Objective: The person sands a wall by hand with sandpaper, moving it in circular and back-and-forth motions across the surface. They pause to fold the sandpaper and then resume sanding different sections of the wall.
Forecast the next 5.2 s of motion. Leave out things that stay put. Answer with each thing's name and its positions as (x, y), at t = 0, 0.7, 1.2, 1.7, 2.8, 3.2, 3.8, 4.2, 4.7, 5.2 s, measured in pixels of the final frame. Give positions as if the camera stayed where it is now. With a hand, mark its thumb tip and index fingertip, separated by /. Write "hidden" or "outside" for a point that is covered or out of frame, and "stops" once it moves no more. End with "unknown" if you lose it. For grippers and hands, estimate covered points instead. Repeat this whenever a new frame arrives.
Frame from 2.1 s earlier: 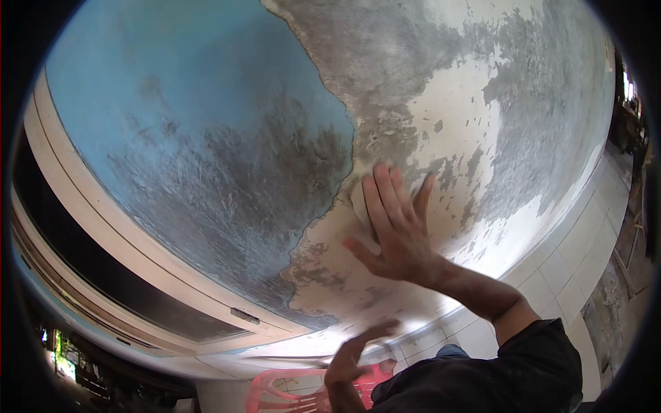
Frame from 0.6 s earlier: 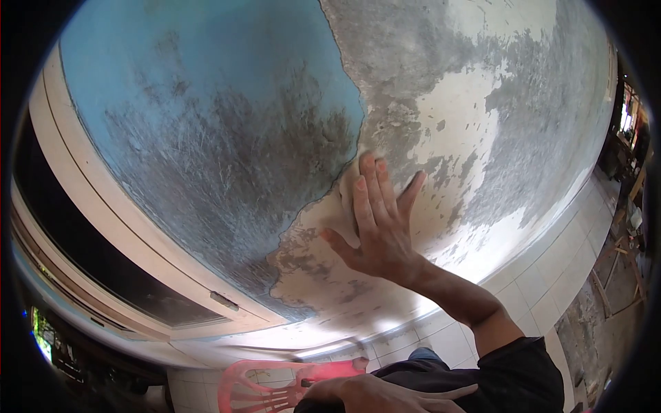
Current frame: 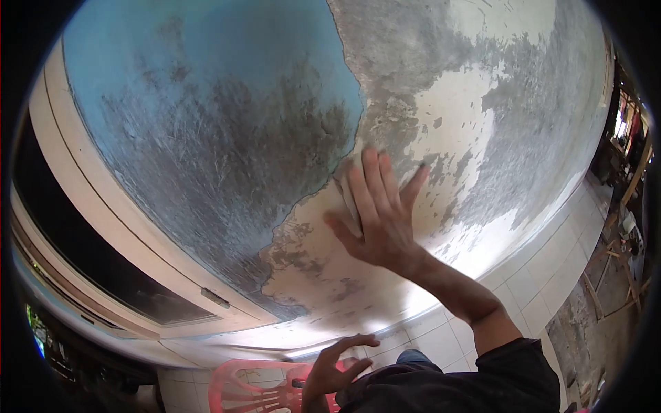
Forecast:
folded beige sandpaper: (360, 189) (352, 201) (354, 194) (338, 163) (339, 158) (339, 156) (362, 183) (370, 187) (358, 162) (371, 178)
left hand: (371, 362)/(372, 341) (422, 236)/(365, 194) (379, 202)/(349, 176) (393, 177)/(346, 145) (396, 172)/(343, 139) (382, 164)/(339, 133) (388, 192)/(371, 165) (393, 193)/(375, 169) (386, 179)/(363, 151) (392, 190)/(377, 159)
right hand: (329, 219)/(355, 163) (331, 244)/(343, 197) (484, 216)/(506, 197) (465, 207)/(495, 186) (460, 218)/(478, 203) (462, 211)/(488, 192) (454, 218)/(475, 198) (466, 204)/(497, 185) unknown

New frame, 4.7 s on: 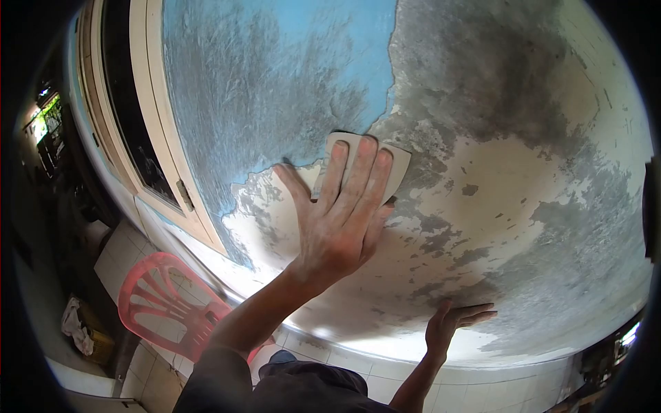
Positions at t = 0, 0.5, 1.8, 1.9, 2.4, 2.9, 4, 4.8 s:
folded beige sandpaper: (362, 170) (366, 196) (367, 201) (369, 205) (366, 179) (354, 193) (364, 163) (349, 191)
left hand: (379, 207)/(373, 163) (381, 224)/(383, 181) (405, 249)/(385, 192) (404, 247)/(385, 192) (407, 232)/(378, 166) (397, 238)/(368, 176) (412, 230)/(382, 151) (388, 233)/(361, 171)

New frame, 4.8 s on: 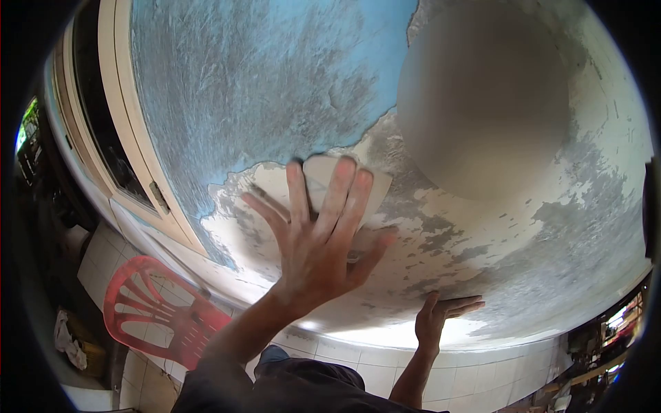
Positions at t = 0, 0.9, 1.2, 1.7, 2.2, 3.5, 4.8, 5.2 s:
folded beige sandpaper: (344, 190) (331, 180) (334, 173) (339, 145) (343, 192) (432, 274) (396, 159) (374, 171)
left hand: (386, 234)/(359, 169) (354, 216)/(341, 160) (350, 208)/(348, 154) (359, 192)/(358, 134) (365, 225)/(366, 181) (258, 272)/(267, 267) (212, 246)/(221, 229) (211, 242)/(220, 227)

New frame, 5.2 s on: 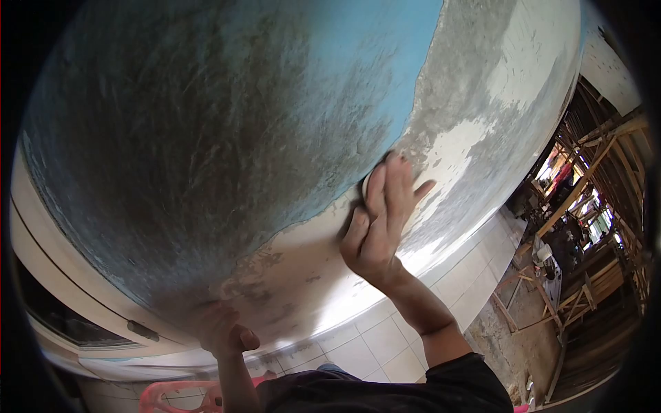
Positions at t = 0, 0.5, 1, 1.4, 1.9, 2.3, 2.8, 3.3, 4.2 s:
folded beige sandpaper: (379, 187) (377, 194) (371, 207) (382, 193) (375, 198) (376, 198) (385, 187) stops
right hand: (364, 211)/(378, 167) (366, 213)/(370, 180) (357, 229)/(349, 190) (378, 218)/(371, 179) (364, 222)/(362, 180) (366, 223)/(361, 183) (369, 212)/(365, 168) (374, 210)/(367, 173) (343, 222)/(390, 157)

